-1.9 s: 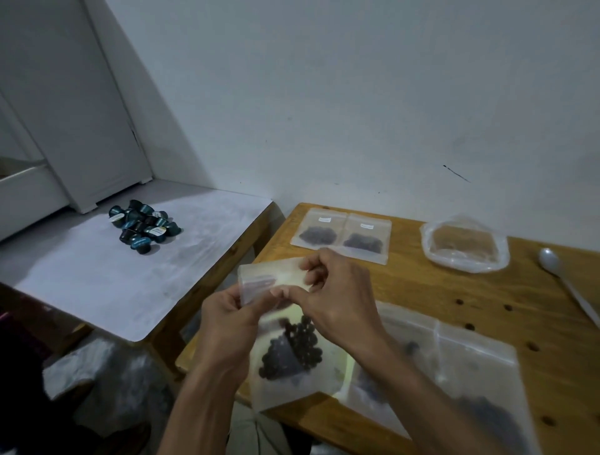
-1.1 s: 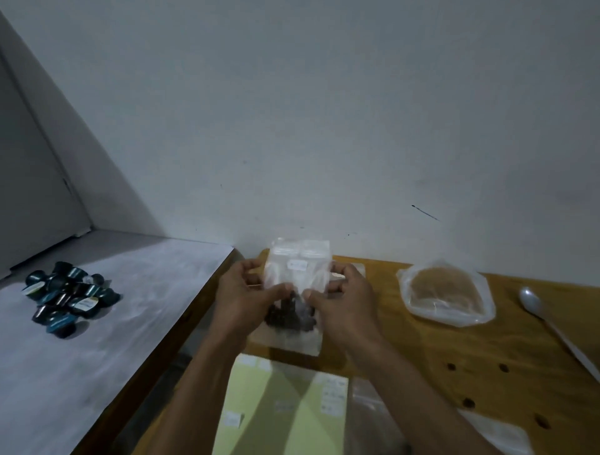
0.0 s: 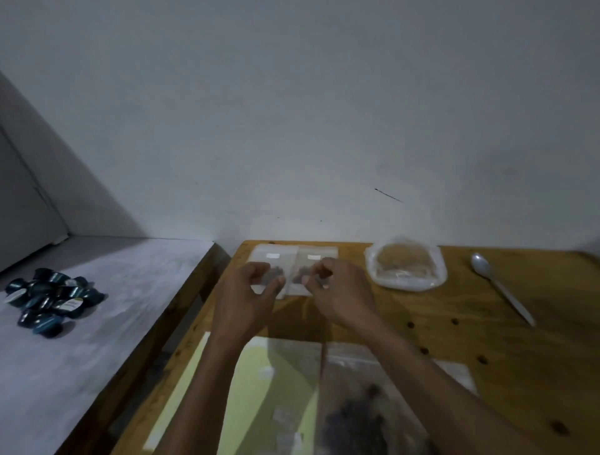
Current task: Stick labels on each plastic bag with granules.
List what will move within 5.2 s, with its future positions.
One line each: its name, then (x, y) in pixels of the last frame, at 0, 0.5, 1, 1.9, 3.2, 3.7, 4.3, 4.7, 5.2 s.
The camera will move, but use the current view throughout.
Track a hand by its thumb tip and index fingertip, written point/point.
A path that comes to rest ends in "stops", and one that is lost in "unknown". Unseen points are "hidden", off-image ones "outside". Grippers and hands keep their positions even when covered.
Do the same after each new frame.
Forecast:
zip bag of dark granules: (450, 385) (450, 385) (421, 423) (211, 399) (263, 412) (279, 354) (309, 262) (311, 267) (308, 268)
small white label: hidden hidden hidden hidden (243, 370) (268, 314) (306, 236) (310, 250) (309, 251)
left hand: (283, 273)/(267, 262) (417, 382)/(386, 338) (429, 384)/(398, 337) (159, 361)/(178, 365) (235, 357)/(245, 355) (264, 317)/(257, 304) (313, 259)/(286, 236) (311, 261)/(296, 248) (309, 271)/(293, 258)
right hand: (303, 274)/(308, 272) (441, 373)/(453, 344) (460, 373)/(469, 335) (286, 383)/(308, 405) (236, 372)/(254, 374) (268, 317)/(301, 269) (312, 254)/(333, 235) (317, 260)/(333, 243) (324, 270)/(332, 256)

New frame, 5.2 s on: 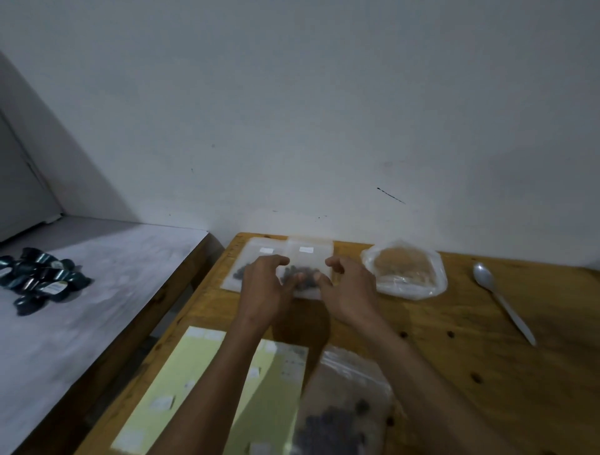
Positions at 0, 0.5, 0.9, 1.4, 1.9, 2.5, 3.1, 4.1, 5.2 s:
zip bag of dark granules: (342, 413) (326, 400) (327, 396) (326, 374) (254, 372) (142, 393) (144, 377) (237, 366) (278, 255)
small white label: hidden hidden hidden hidden hidden hidden (176, 347) (214, 338) (277, 232)
left hand: (302, 271)/(287, 256) (350, 361)/(327, 324) (346, 367)/(327, 328) (322, 324)/(327, 346) (211, 346)/(229, 354) (61, 368)/(82, 378) (54, 356)/(81, 363) (209, 339)/(213, 323) (276, 256)/(260, 235)
right hand: (318, 271)/(328, 257) (364, 380)/(371, 345) (368, 380)/(373, 377) (366, 336)/(374, 320) (279, 314)/(285, 308) (185, 381)/(212, 372) (178, 347)/(195, 356) (211, 343)/(262, 275) (282, 248)/(306, 236)

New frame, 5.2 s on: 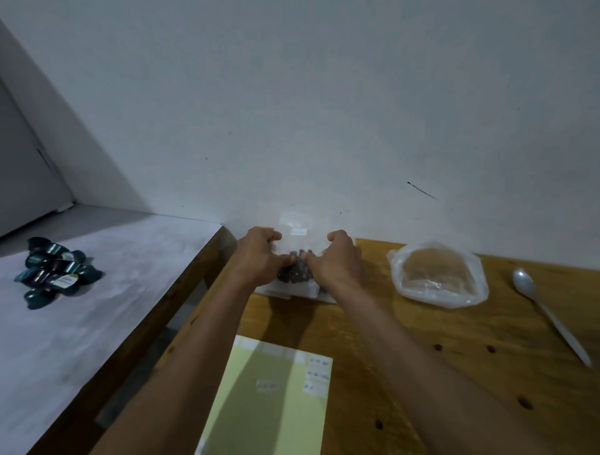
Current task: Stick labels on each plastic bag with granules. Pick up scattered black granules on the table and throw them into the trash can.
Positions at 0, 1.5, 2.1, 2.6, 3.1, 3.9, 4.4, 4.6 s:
zip bag of dark granules: (297, 255) (297, 268) stops
small white label: (298, 231) (302, 245) stops
black granule: (379, 424) (379, 424) (379, 424) outside outside outside outside hidden
left hand: (296, 257)/(279, 233) (375, 346)/(364, 322) (362, 363)/(364, 356) (361, 361)/(363, 350) (363, 361)/(365, 349) (401, 353)/(395, 345) (402, 357)/(396, 351) (403, 356)/(398, 349)
right hand: (303, 248)/(329, 236) (406, 392)/(397, 380) (377, 420)/(369, 414) outside (476, 442)/(457, 423) (476, 415)/(477, 443) (455, 438)/(453, 426) (462, 421)/(466, 434)

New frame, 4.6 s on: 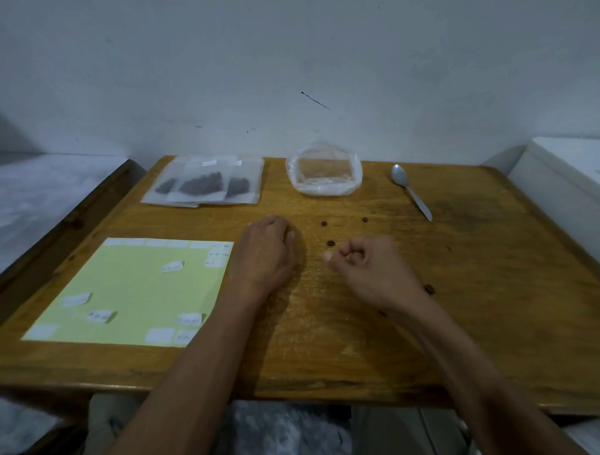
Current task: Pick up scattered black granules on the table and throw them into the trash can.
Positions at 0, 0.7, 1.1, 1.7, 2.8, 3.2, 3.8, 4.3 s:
left hand: (292, 229)/(291, 228) (291, 229)/(291, 228) (290, 230)/(292, 231) (307, 229)/(303, 230) (347, 226)/(344, 217) (347, 227)/(342, 215) (348, 227)/(344, 217) (349, 229)/(347, 221)
right hand: (323, 254)/(328, 264) (329, 230)/(330, 234) (332, 211)/(331, 226) (387, 205)/(390, 205) (420, 210)/(418, 212) (375, 242)/(376, 240) (437, 222)/(438, 224) (434, 273)/(434, 268)

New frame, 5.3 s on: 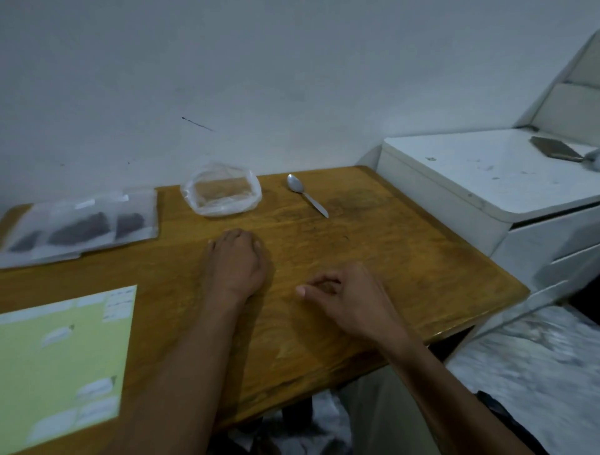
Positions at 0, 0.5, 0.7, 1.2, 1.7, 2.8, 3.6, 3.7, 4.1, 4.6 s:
black granule: (301, 292) (315, 278) hidden hidden hidden hidden hidden hidden hidden hidden
left hand: (256, 239)/(255, 245) (261, 239)/(256, 233) (261, 241)/(257, 234) (355, 251)/(347, 244) (551, 318)/(542, 297) (537, 317)/(540, 292) (512, 297)/(504, 268) (490, 290)/(480, 261) (321, 264)/(309, 241) (219, 214)/(197, 177)
right hand: (299, 286)/(304, 291) (314, 274)/(323, 287) (362, 247)/(372, 258) (431, 245)/(422, 263) (588, 393)/(574, 411) outside (567, 333)/(571, 321) (545, 315)/(547, 301) (348, 265)/(349, 253) (255, 214)/(264, 175)

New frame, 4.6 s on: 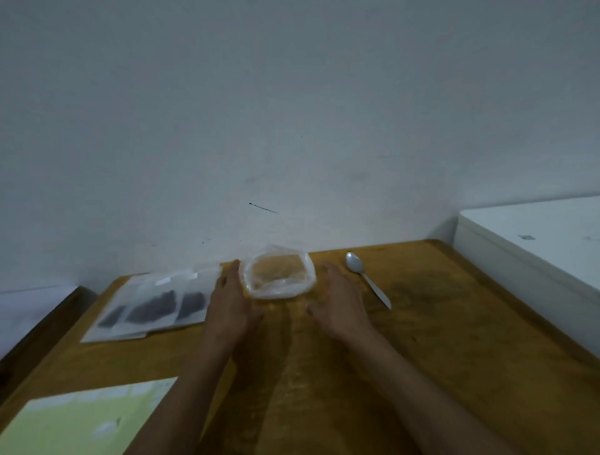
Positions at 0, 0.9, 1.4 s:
plastic-lined clear container: (277, 272) (575, 334) outside
left hand: (268, 304)/(251, 265) (587, 398)/(535, 298) outside
right hand: (305, 304)/(316, 262) outside outside

